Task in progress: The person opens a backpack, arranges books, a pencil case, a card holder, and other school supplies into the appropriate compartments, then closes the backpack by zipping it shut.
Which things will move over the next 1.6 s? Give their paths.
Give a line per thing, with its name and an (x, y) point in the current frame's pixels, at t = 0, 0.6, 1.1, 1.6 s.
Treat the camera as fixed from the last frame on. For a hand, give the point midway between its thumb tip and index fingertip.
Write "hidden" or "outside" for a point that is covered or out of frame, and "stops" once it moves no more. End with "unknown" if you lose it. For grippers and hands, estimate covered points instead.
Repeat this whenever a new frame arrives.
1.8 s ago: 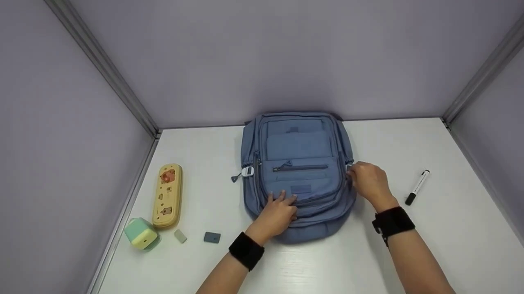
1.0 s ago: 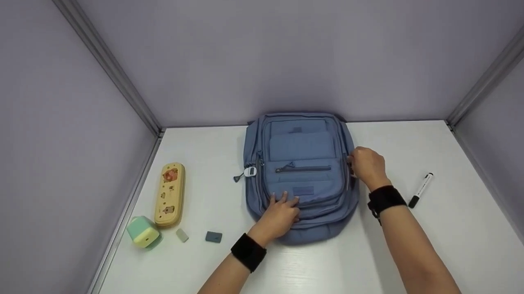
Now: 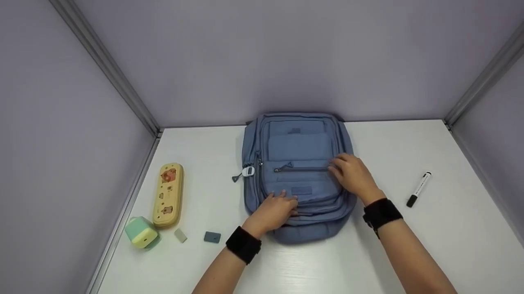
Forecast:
left hand: (296, 210) (293, 192) (291, 180) (286, 178)
right hand: (329, 164) (314, 187) (324, 183) (328, 177)

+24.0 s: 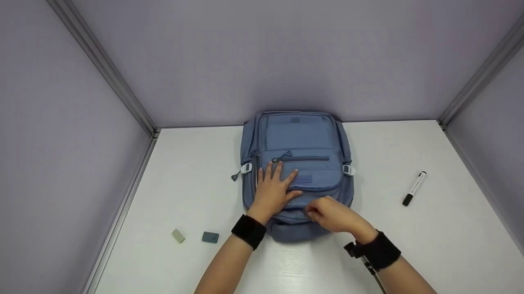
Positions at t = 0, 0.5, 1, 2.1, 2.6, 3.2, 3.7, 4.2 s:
left hand: (299, 180) (298, 182) (301, 212) (280, 211) (272, 206) (257, 202) (251, 200) (257, 201)
right hand: (307, 212) (311, 214) (305, 213) (312, 203) stops

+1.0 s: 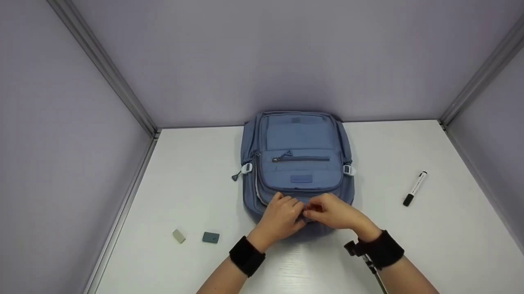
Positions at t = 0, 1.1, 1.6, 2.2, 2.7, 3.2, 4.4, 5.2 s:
left hand: (302, 213) (281, 211) (272, 207) (258, 203) (252, 200) (257, 202) (253, 196) (248, 176)
right hand: (305, 214) (312, 203) (313, 203) (312, 203) (312, 203) (310, 206) (302, 206) (303, 207)

